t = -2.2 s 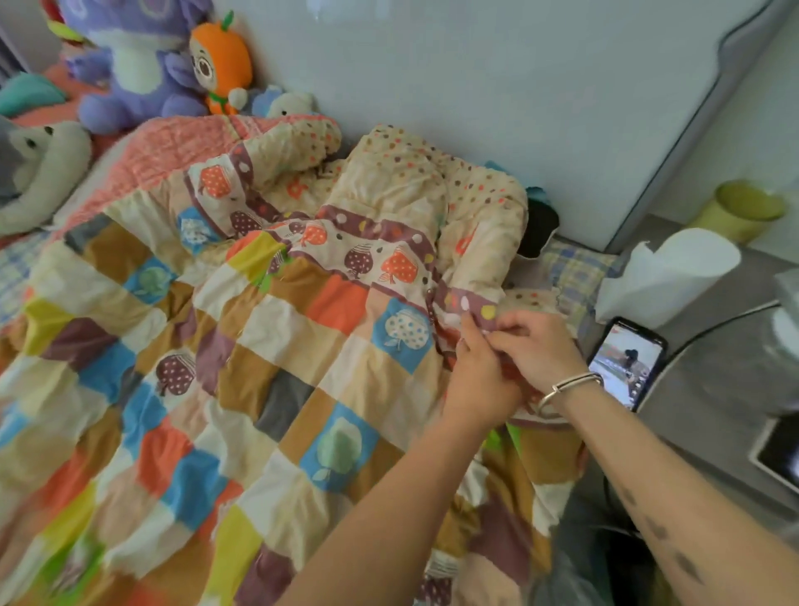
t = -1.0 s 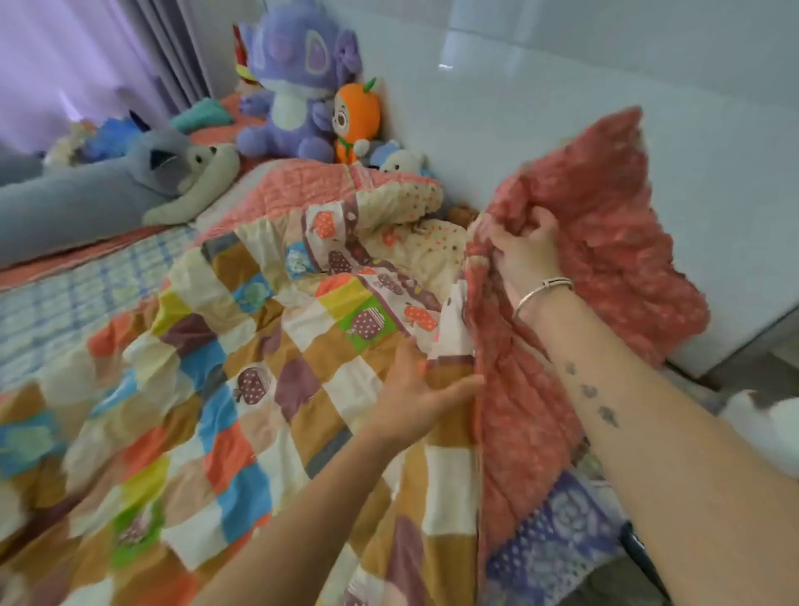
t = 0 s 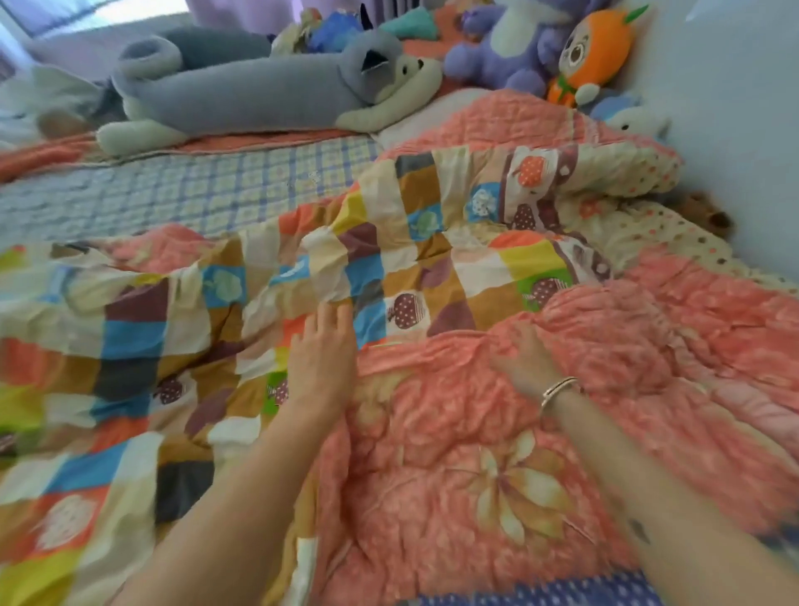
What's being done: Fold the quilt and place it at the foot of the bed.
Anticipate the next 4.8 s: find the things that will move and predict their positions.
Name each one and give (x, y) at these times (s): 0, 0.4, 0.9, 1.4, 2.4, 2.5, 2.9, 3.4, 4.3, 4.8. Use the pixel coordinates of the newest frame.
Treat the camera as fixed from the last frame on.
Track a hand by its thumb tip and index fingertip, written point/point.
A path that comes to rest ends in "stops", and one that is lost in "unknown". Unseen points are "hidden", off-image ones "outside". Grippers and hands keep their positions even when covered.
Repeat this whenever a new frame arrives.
patchwork and coral floral quilt: (381, 375) (284, 392) (176, 398) (167, 412) (8, 425) (3, 423) outside outside outside outside
left hand: (342, 357)/(341, 329) (330, 531)/(295, 461) (203, 422)/(212, 423) (124, 528)/(121, 502) outside outside outside outside outside outside
right hand: (486, 351)/(504, 318) (337, 445)/(358, 399) (241, 399)/(232, 405) (227, 416)/(247, 411) (91, 376)/(71, 379) (93, 376)/(83, 381) outside outside outside outside

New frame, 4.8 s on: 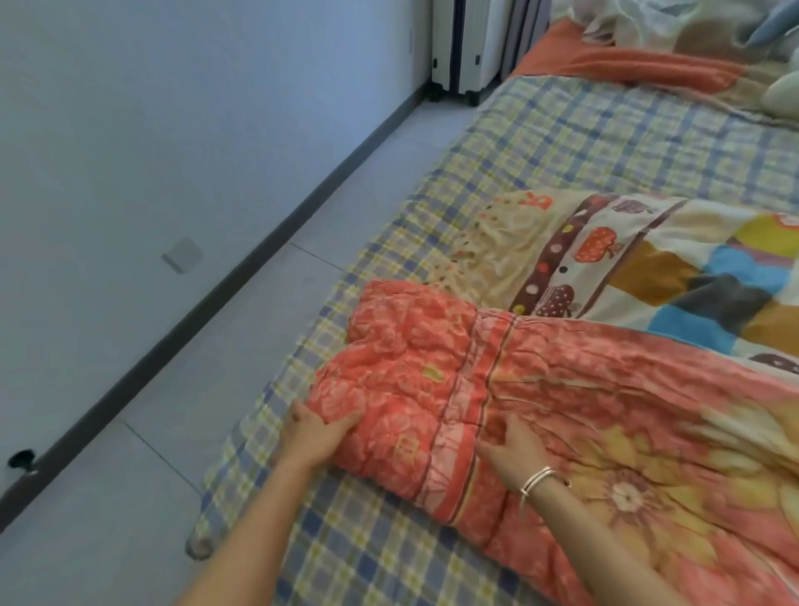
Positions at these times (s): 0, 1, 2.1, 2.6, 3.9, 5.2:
patchwork and coral floral quilt: (624, 387) (652, 433) (785, 351) outside outside (777, 501)
left hand: (368, 404)/(300, 396) (512, 412)/(510, 361) (773, 256)/(786, 229) outside outside (555, 546)/(501, 494)
right hand: (469, 441)/(487, 420) (626, 427)/(653, 402) outside outside outside outside/(569, 578)

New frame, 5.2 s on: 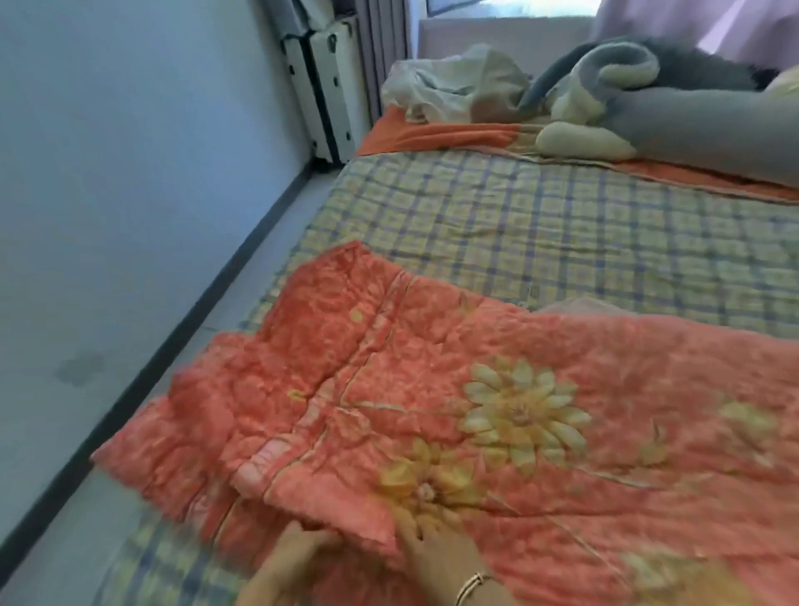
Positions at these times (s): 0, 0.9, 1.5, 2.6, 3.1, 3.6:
patchwork and coral floral quilt: (524, 450) (444, 423) (367, 362) (419, 391) outside outside
left hand: (361, 532)/(341, 506) (249, 407)/(222, 390) (223, 345)/(210, 345) (346, 396)/(340, 349) outside/(694, 498) (739, 580)/(728, 511)
right hand: (410, 605)/(400, 558) (368, 453)/(381, 440) (295, 353)/(305, 327) (339, 348)/(381, 336) (670, 475)/(690, 473) outside

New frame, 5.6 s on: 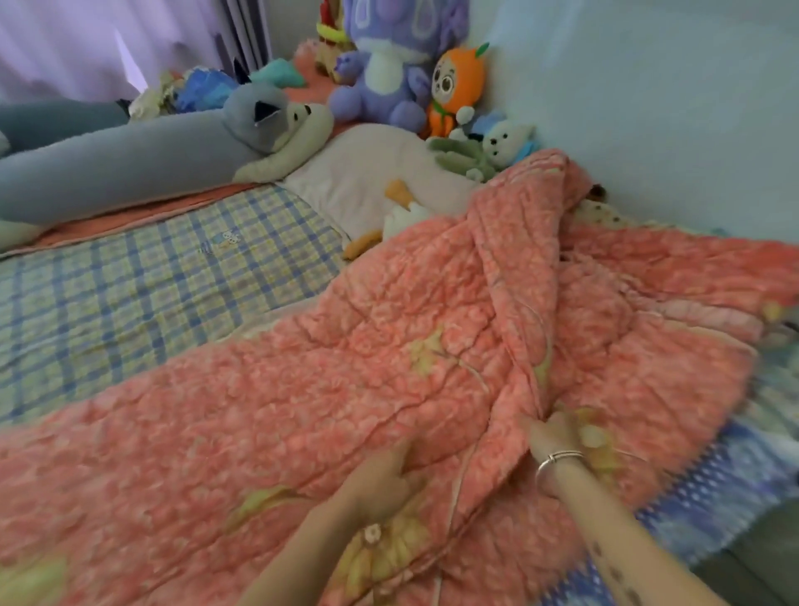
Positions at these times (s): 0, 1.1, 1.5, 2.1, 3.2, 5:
patchwork and coral floral quilt: (424, 425) (568, 286) (597, 252) (589, 250) (536, 268) hidden
left hand: (431, 466)/(426, 419) (590, 174)/(587, 172) (716, 153)/(714, 133) (518, 189)/(499, 186) (487, 199)/(476, 201) unknown
right hand: (512, 413)/(540, 412) (629, 251)/(639, 242) (696, 204)/(705, 217) (691, 187)/(705, 189) (596, 239)/(595, 216) unknown

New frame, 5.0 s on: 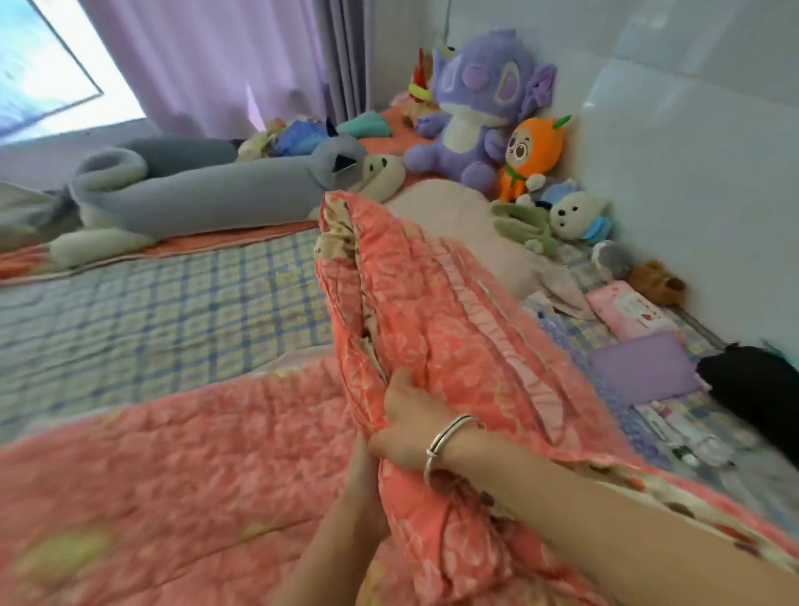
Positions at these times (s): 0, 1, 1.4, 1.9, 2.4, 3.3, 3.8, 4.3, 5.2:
patchwork and coral floral quilt: hidden hidden outside outside outside outside outside (355, 507) (335, 448)

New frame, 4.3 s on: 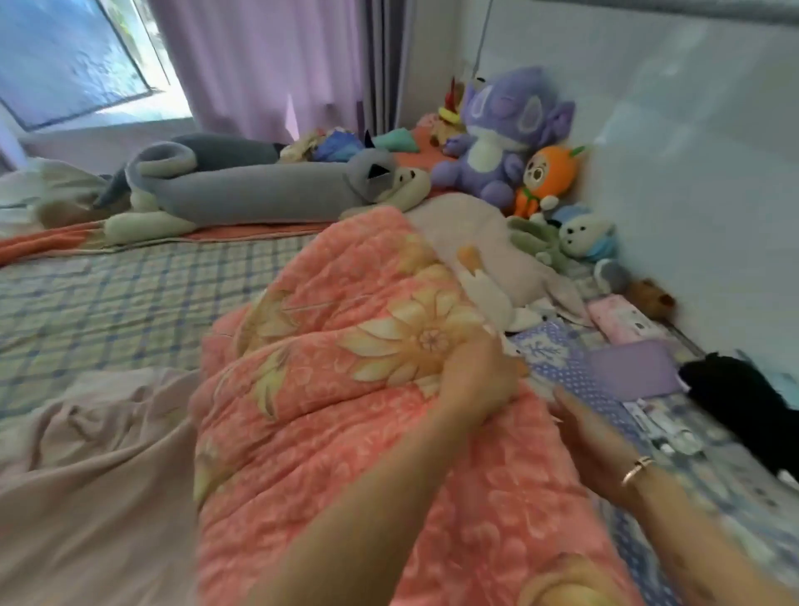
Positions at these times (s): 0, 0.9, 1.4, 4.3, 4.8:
patchwork and coral floral quilt: (387, 431) (362, 401) (334, 355) (276, 324) hidden
left hand: (498, 342)/(484, 335) (269, 361)/(267, 347) (264, 307)/(266, 310) unknown
right hand: (602, 367)/(560, 392) (354, 324)/(355, 293) (312, 245)/(339, 251) (284, 216)/(298, 243) unknown

